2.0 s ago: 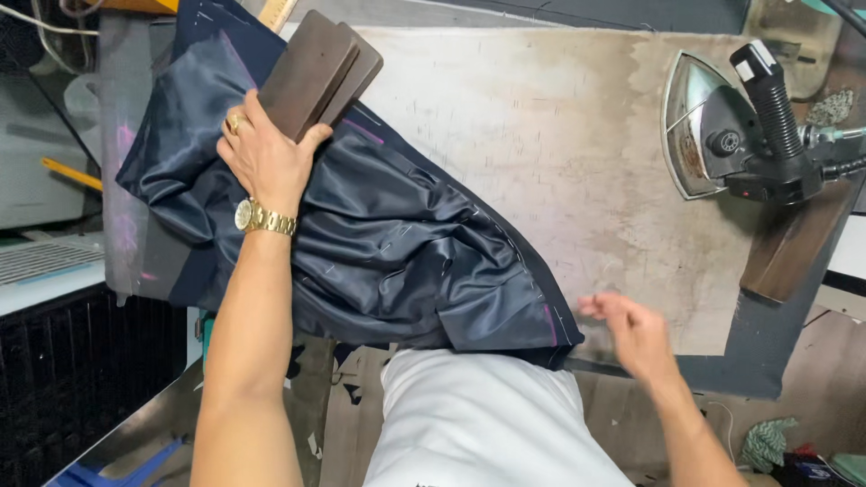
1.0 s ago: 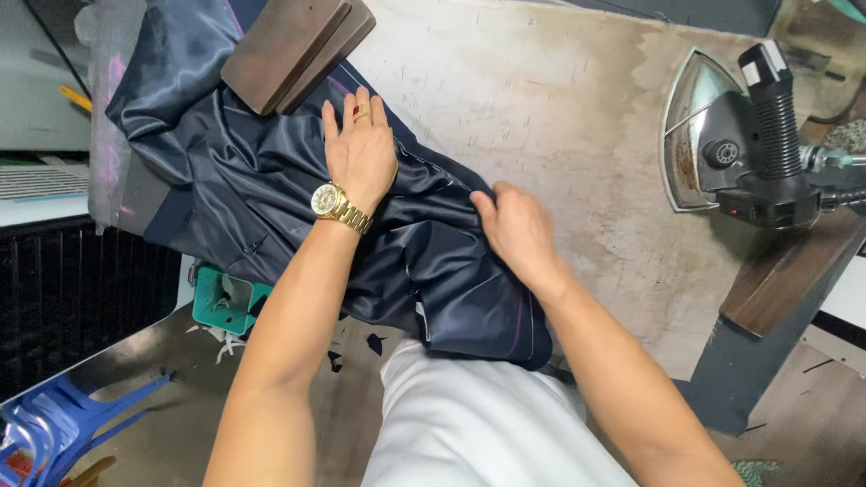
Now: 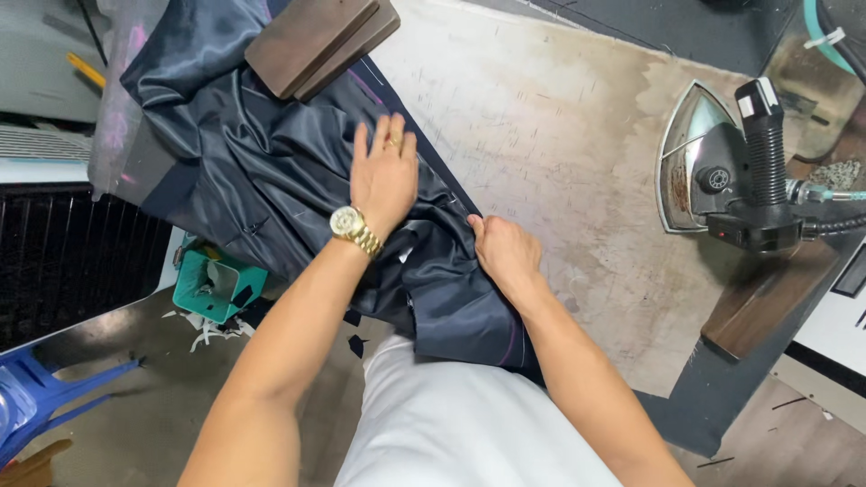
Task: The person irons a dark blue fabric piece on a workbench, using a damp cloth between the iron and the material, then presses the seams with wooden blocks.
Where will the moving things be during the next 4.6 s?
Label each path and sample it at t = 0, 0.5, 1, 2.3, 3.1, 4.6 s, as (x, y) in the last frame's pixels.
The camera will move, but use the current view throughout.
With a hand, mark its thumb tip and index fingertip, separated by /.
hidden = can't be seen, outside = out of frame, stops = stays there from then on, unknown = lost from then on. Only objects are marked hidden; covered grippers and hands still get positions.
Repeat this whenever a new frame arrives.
brown-stained white pressing cloth: hidden hidden hidden outside (565, 63) (472, 129)
left hand: (417, 158)/(411, 133) (417, 215)/(418, 194) (421, 194)/(424, 180) outside outside (408, 152)/(401, 106)
right hand: (473, 216)/(486, 244) (476, 213)/(485, 250) (476, 215)/(487, 236) (522, 174)/(528, 171) (665, 84)/(671, 46) (493, 244)/(509, 224)

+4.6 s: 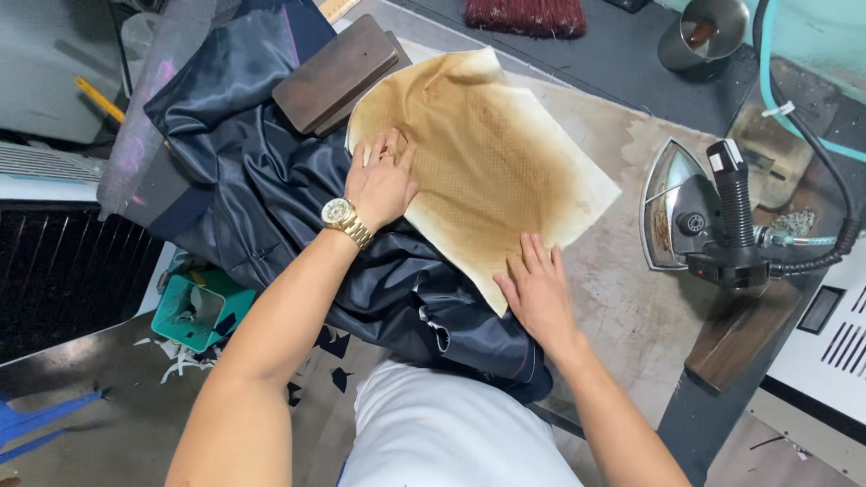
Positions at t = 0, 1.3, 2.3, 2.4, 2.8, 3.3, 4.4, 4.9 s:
brown-stained white pressing cloth: (480, 169) (479, 171) (473, 164) (459, 173) (462, 166) stops
steam iron with black handle: (712, 216) (712, 216) (700, 212) (656, 210) (414, 173) (418, 167) (456, 217) (433, 181)
left hand: (417, 186)/(413, 145) (446, 219)/(450, 212) (495, 299)/(490, 289) (493, 298)/(480, 286) (478, 314)/(483, 321) (510, 314)/(502, 321) (535, 343)/(530, 352) (539, 339)/(535, 349)
right hand: (495, 275)/(509, 257) (504, 300)/(508, 325) (688, 179)/(696, 174) (644, 169)/(656, 193) (379, 144)/(421, 155) (385, 137)/(422, 143) (424, 197)/(460, 204) (399, 158)/(436, 162)

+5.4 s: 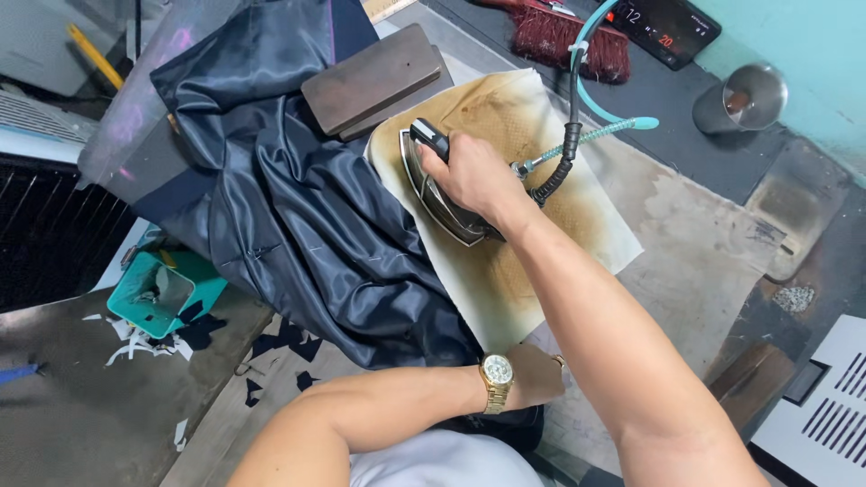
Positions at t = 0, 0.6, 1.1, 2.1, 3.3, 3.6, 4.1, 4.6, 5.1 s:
steam iron with black handle: (457, 183) (458, 182) (456, 185) (492, 260) (451, 181) (458, 192) (463, 201) (491, 266) (491, 256)
right hand: (419, 147)/(451, 165) (421, 146)/(454, 162) (420, 149)/(455, 164) (457, 233)/(495, 244) (418, 136)/(456, 151) (427, 153)/(463, 170) (428, 161)/(464, 179) (463, 238)/(497, 251) (460, 225)/(494, 235)

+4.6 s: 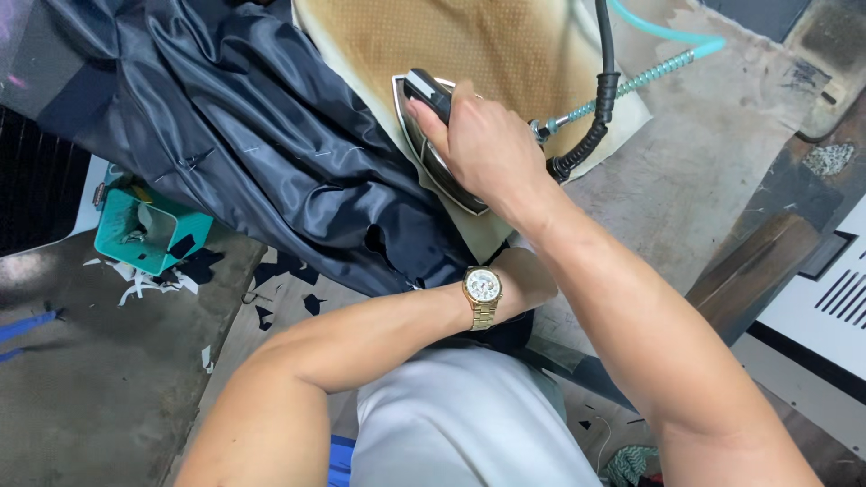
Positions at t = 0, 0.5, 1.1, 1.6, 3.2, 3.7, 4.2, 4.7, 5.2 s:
dark brown rectangular block: outside outside outside outside outside outside outside (436, 114) (435, 110)
steam iron with black handle: (457, 142) (456, 127) (450, 115) (421, 74) (447, 129) (468, 155) (501, 184) (564, 219) (650, 217)
left hand: (542, 287)/(535, 298) (544, 287)/(538, 298) (546, 289)/(538, 299) (539, 295)/(539, 302) (546, 288)/(538, 297) (340, 15)/(328, 26) (345, 12)/outside (452, 125)/(466, 117) outside
right hand: (416, 107)/(465, 123) (410, 90)/(460, 103) (397, 74)/(453, 90) (347, 11)/(411, 24) (396, 91)/(444, 105) (418, 118)/(469, 129) (450, 169)/(498, 168) (545, 242)/(582, 221) (580, 159)/(605, 140)

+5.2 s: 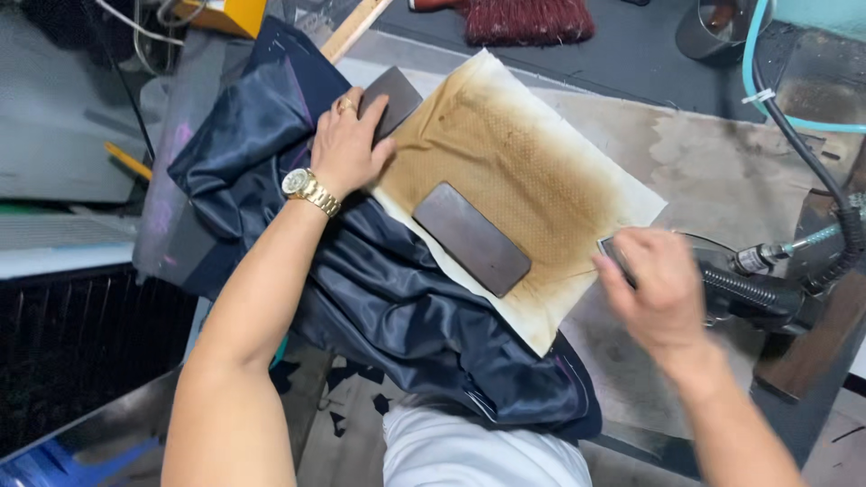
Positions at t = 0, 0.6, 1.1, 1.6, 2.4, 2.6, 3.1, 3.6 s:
dark brown rectangular block: (372, 116) (366, 94) (370, 63) (386, 148) (378, 150) stops
steam iron with black handle: (690, 284) (692, 277) (692, 277) (692, 277) (692, 277) (685, 272) (710, 277) (759, 250)
left hand: (394, 143)/(385, 98) (402, 111)/(382, 56) (393, 88)/(376, 17) (377, 183)/(425, 173) (422, 229)/(431, 209) (454, 316)/(460, 341) outside outside
right hand: (597, 258)/(614, 241) (443, 231)/(461, 212) (443, 226)/(464, 210) (445, 226)/(465, 208) (558, 238)/(576, 221) (675, 285)/(711, 260) (723, 255)/(743, 271) (749, 313)/(733, 298)

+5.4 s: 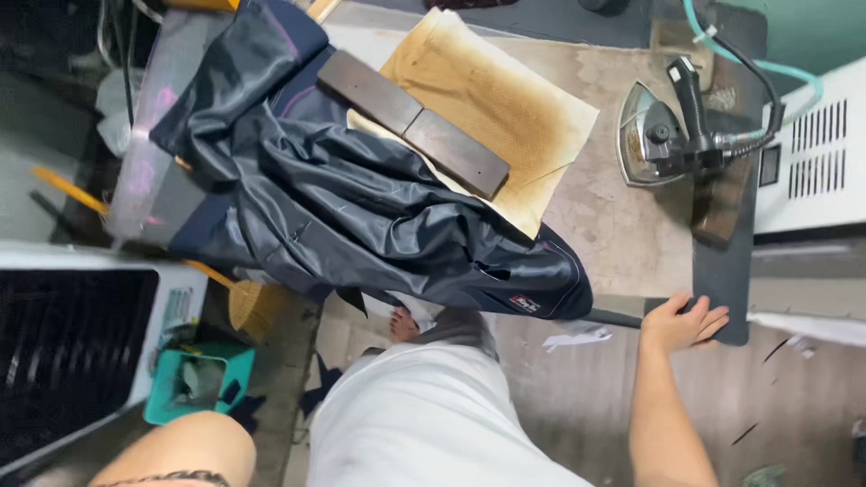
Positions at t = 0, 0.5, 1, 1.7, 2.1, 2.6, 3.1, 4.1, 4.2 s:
right hand: (685, 297)/(697, 299) (691, 286)/(705, 286) (687, 288)/(702, 292) (684, 297)/(696, 299) (678, 295)/(687, 295) (681, 294)/(689, 293) (679, 294)/(691, 294) (448, 146)/(464, 127) (425, 151)/(445, 130)

